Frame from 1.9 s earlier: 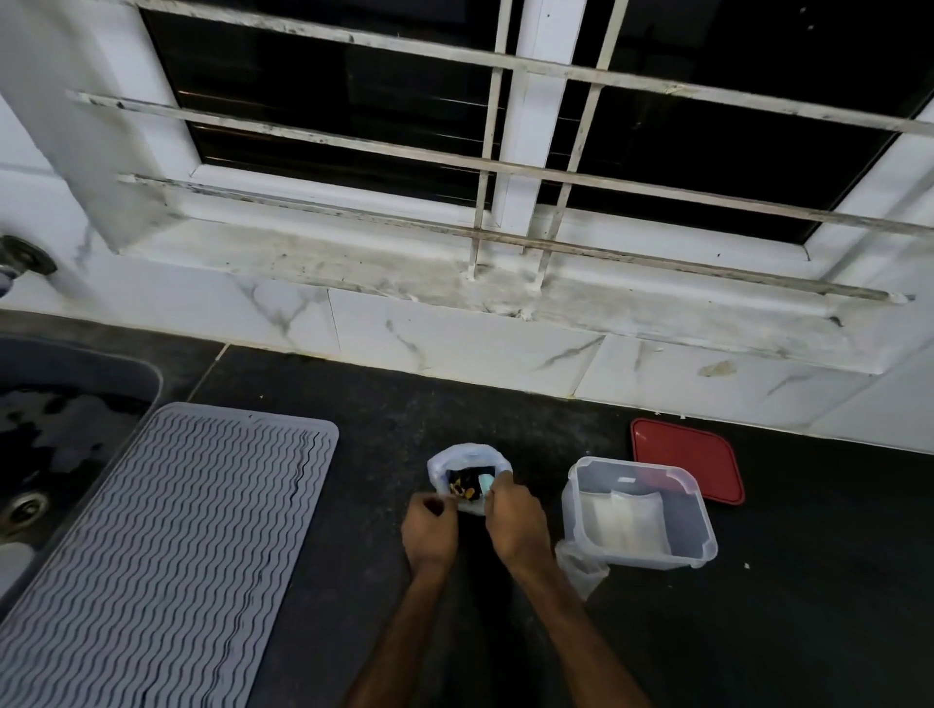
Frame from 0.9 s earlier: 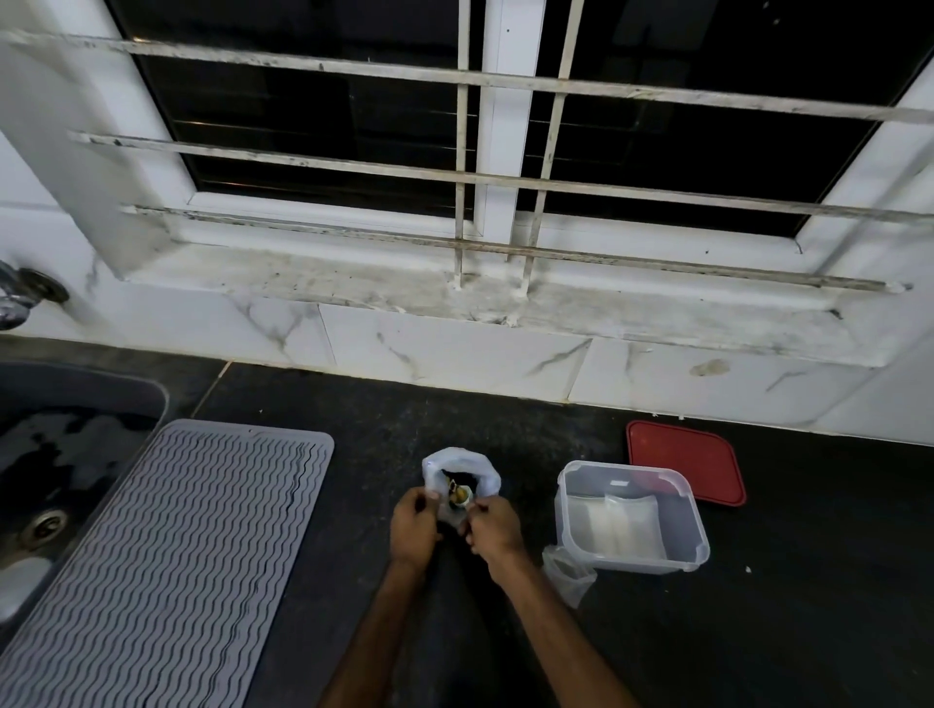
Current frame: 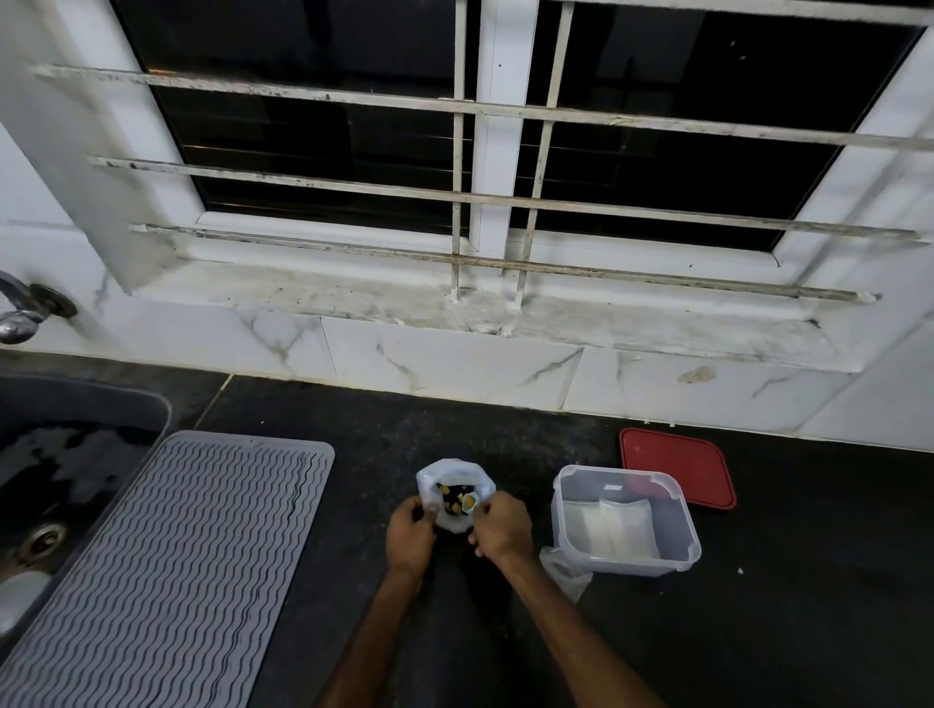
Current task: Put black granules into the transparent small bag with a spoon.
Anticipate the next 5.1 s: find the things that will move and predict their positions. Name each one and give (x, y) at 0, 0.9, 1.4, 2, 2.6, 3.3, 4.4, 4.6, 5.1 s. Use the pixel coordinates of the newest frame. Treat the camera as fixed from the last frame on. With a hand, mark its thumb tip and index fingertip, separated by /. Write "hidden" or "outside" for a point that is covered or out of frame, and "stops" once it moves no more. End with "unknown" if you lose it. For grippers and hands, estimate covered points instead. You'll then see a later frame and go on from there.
light blue measuring spoon: (470, 504) (455, 512) (459, 509) (463, 497) (513, 481) (590, 544) (583, 573) (577, 579) (585, 586)
bluish plastic bag of black granules: (455, 493) (443, 496) (433, 494) stops
small transparent bag: (566, 574) (566, 574) (566, 574) (566, 574) (566, 574) (575, 587) (548, 611) (553, 589) (562, 583)
left hand: (435, 507)/(441, 511) (441, 515)/(430, 511) (427, 505)/(426, 504) (423, 530)/(424, 534) (503, 530)/(503, 528) (572, 573)/(569, 546) (525, 593)/(529, 597) (535, 563)/(529, 573) (552, 567)/(542, 571)
right hand: (481, 503)/(476, 516) (466, 520)/(454, 534) (473, 519)/(460, 533) (480, 505)/(470, 513) (534, 487)/(521, 493) (612, 554)/(601, 563) (605, 583)/(594, 592) (601, 585)/(591, 592) (606, 587)/(599, 596)

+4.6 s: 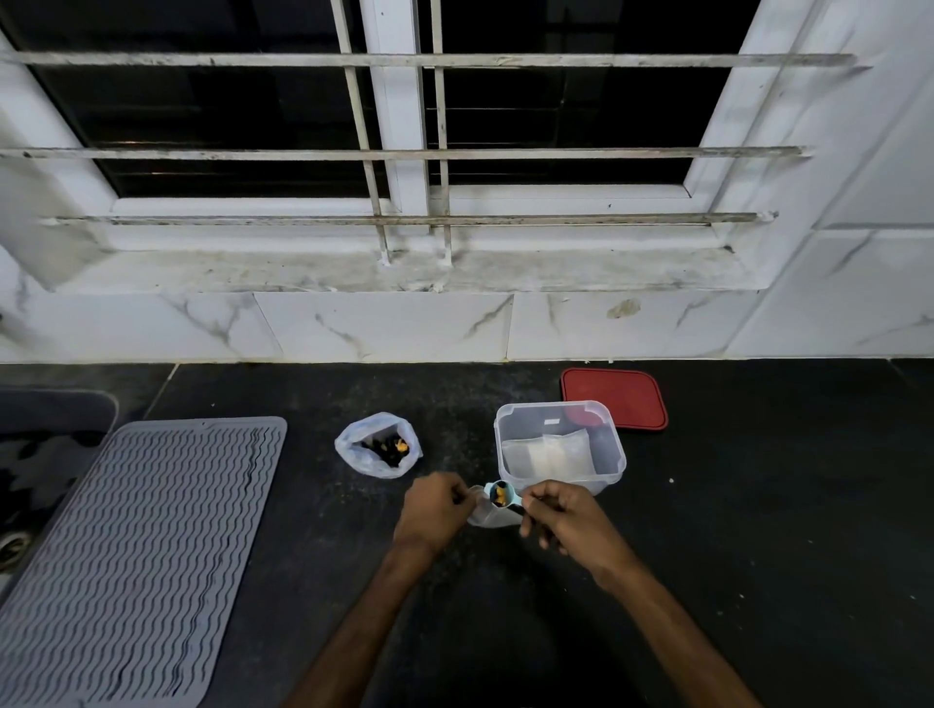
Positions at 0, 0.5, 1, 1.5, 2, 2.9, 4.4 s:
light blue measuring spoon: (505, 496) (514, 503) (521, 495) (532, 474) (533, 467) (386, 437) (387, 438)
small transparent bag: (492, 512) (497, 505) (501, 501) (509, 499) (508, 514) (486, 524) (486, 524)
left hand: (474, 492)/(469, 502) (489, 493)/(480, 498) (487, 496)/(494, 507) (494, 485)/(488, 503) (493, 485)/(484, 498) (392, 452)/(387, 478) (372, 444)/(370, 456)
right hand: (526, 498)/(518, 506) (533, 500)/(527, 509) (541, 498)/(535, 487) (551, 481)/(547, 481) (553, 474)/(550, 473) (393, 440)/(396, 434) (400, 440)/(399, 443)

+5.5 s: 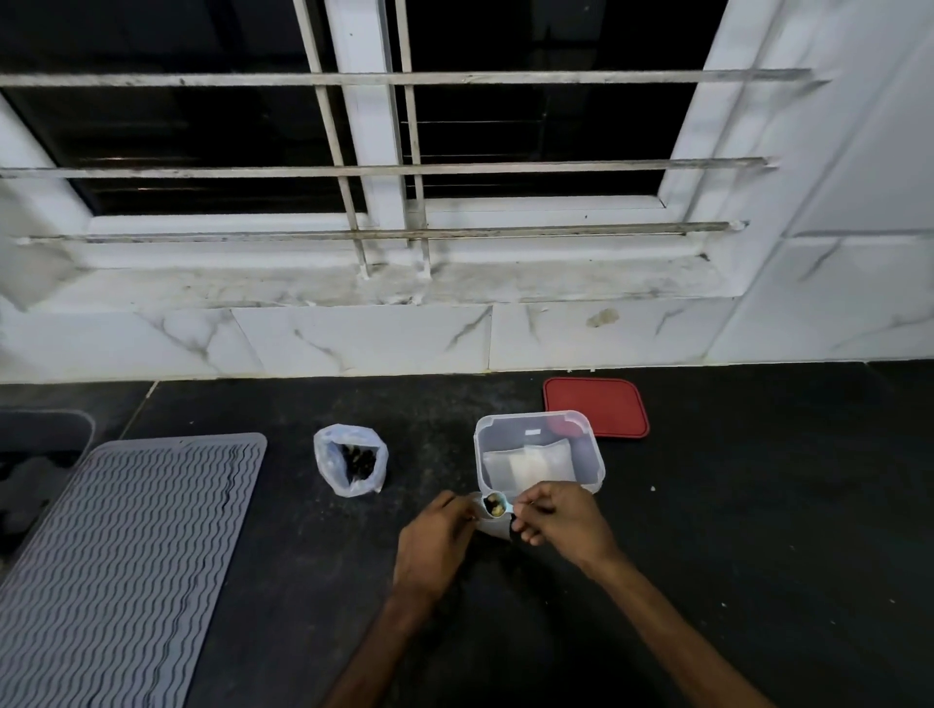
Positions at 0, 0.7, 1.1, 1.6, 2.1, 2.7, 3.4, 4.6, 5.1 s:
light blue measuring spoon: (499, 505) (503, 504) (501, 486) (351, 468) (360, 444) (360, 455) (358, 455) (396, 442) (505, 497)
small transparent bag: (493, 521) (496, 527) (491, 523) (476, 513) (476, 513) (476, 513) (476, 513) (476, 513) (492, 527)
left hand: (477, 521)/(484, 510) (479, 527)/(485, 512) (479, 524)/(476, 498) (349, 477)/(329, 495) (337, 466)/(336, 460) (343, 446)/(339, 457) (332, 453)/(323, 455) (322, 457)/(292, 443) (476, 517)/(483, 498)
right hand: (521, 509)/(518, 511) (515, 512)/(517, 508) (520, 495)/(521, 495) (366, 469)/(366, 468) (373, 442)/(377, 452) (374, 460)/(369, 477) (376, 456)/(376, 465) (417, 452)/(413, 458) (526, 507)/(522, 514)

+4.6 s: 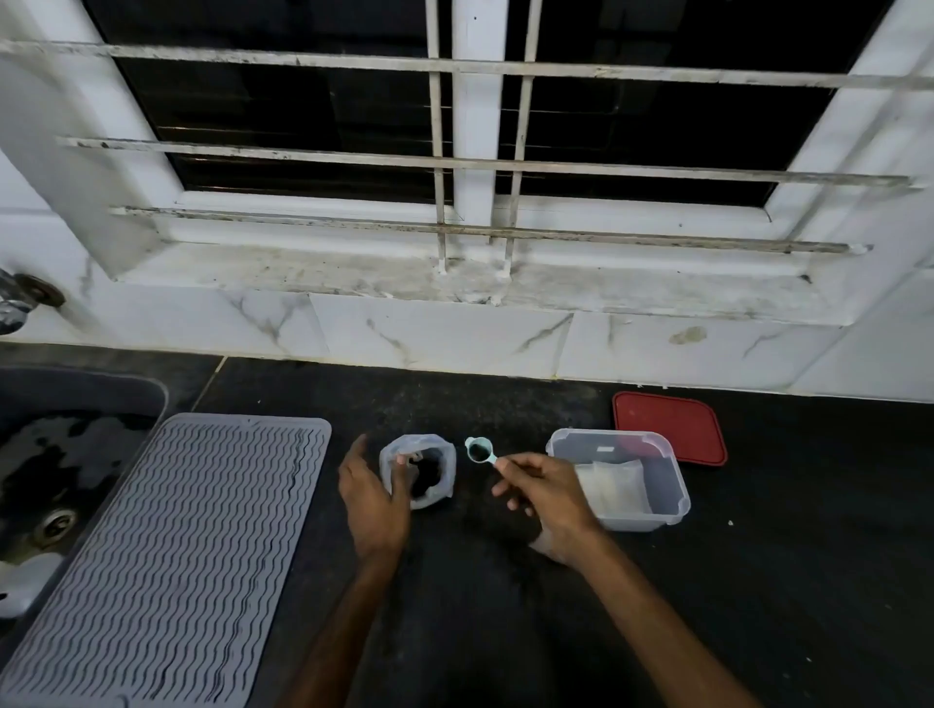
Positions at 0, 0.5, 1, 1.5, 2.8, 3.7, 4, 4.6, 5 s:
light blue measuring spoon: (485, 453) (627, 536) (616, 554) (627, 546) hidden hidden (693, 600) stops
small transparent bag: (546, 545) (571, 549) (570, 554) (567, 549) (595, 553) (596, 547) (584, 527) (576, 563) (574, 538)
left hand: (401, 457)/(369, 439) (554, 537)/(560, 517) (553, 553)/(560, 540) (555, 556)/(554, 518) (575, 524)/(572, 524) (584, 554)/(582, 542) (565, 536)/(556, 535) (552, 547)/(554, 548) (553, 532)/(550, 517)
right hand: (501, 464)/(496, 469) (614, 535)/(609, 542) (589, 547)/(590, 540) (606, 531)/(602, 533) (599, 533)/(608, 543) (588, 511)/(601, 529) (599, 513)/(601, 518) (585, 550)/(576, 539) (617, 517)/(612, 510)

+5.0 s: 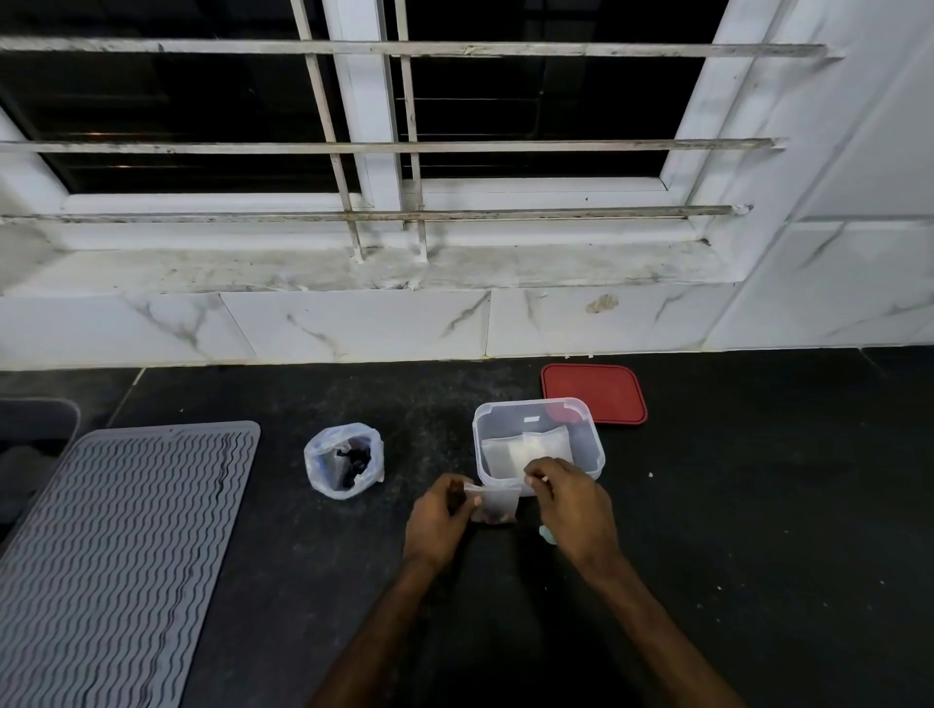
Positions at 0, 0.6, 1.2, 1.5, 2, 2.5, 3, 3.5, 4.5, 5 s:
small transparent bag: hidden (497, 454) (458, 458) (454, 462) (450, 474) (458, 481) (483, 483) (452, 460) (470, 521) (491, 514)
left hand: (478, 502)/(475, 488) (432, 484)/(427, 466) (436, 438)/(439, 452) (466, 471)/(450, 461) (450, 469)/(441, 464) (441, 475)/(439, 459) (493, 527)/(470, 432) (475, 467)/(456, 422) (503, 518)/(475, 491) (518, 516)/(486, 486)
right hand: (534, 479)/(530, 474) (502, 446)/(499, 442) (494, 476)/(483, 479) (488, 507)/(461, 500) (445, 463)/(459, 451) (475, 465)/(481, 451) (486, 442)/(476, 444) (454, 444)/(445, 435) (493, 503)/(488, 496) (508, 513)/(503, 507)

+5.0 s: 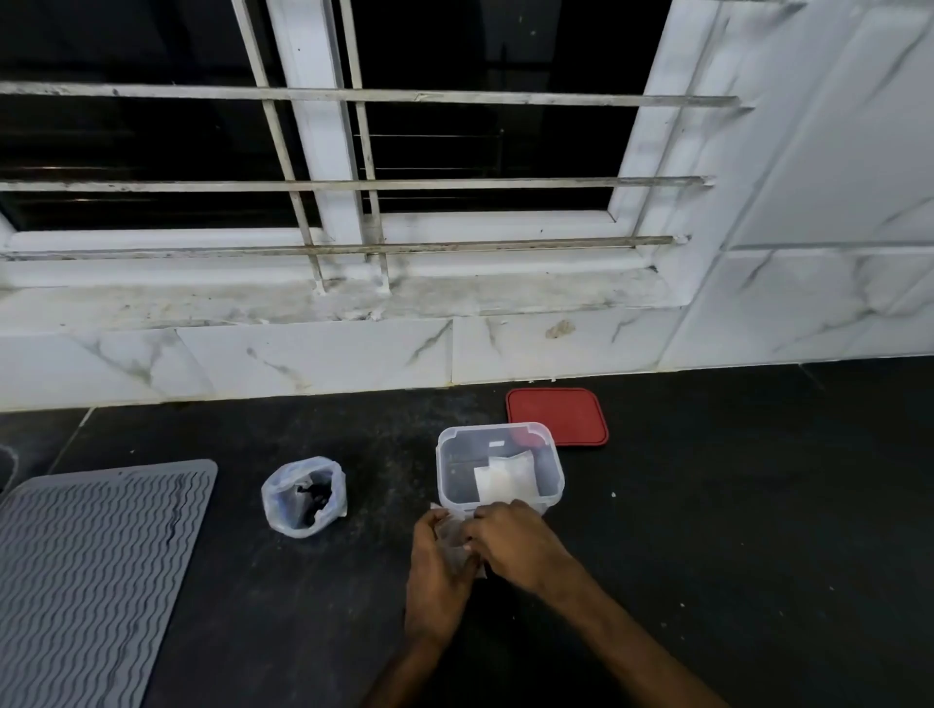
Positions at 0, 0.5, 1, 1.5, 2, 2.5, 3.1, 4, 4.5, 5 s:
light blue measuring spoon: (512, 565) (512, 565) (512, 565) (512, 565) (537, 554) (320, 515) (309, 517) (297, 520) (328, 519) (481, 527)
bluish plastic bag of black granules: (305, 496) (305, 496) (305, 496) (305, 496) (305, 496) (310, 498) (303, 526) (310, 523) (292, 518) (296, 524)
small transparent bag: (455, 543) (462, 549) (465, 544) (466, 557) (455, 565) (455, 565) (455, 565) (455, 565) (455, 565) (466, 572)
left hand: (482, 544)/(449, 515) (480, 576)/(440, 516) (484, 562)/(445, 517) (468, 579)/(438, 532) (384, 553)/(350, 532) (304, 504)/(276, 520) (279, 525)/(274, 529) (290, 514)/(291, 517) (291, 522)/(279, 515) (463, 536)/(461, 573)
right hand: (471, 541)/(467, 535) (475, 538)/(462, 519) (488, 541)/(469, 525) (527, 528)/(523, 521) (559, 566)/(563, 567) (371, 525)/(379, 523) (333, 520)/(335, 513) (345, 525)/(345, 538) (382, 521)/(380, 528) (507, 529)/(507, 538)

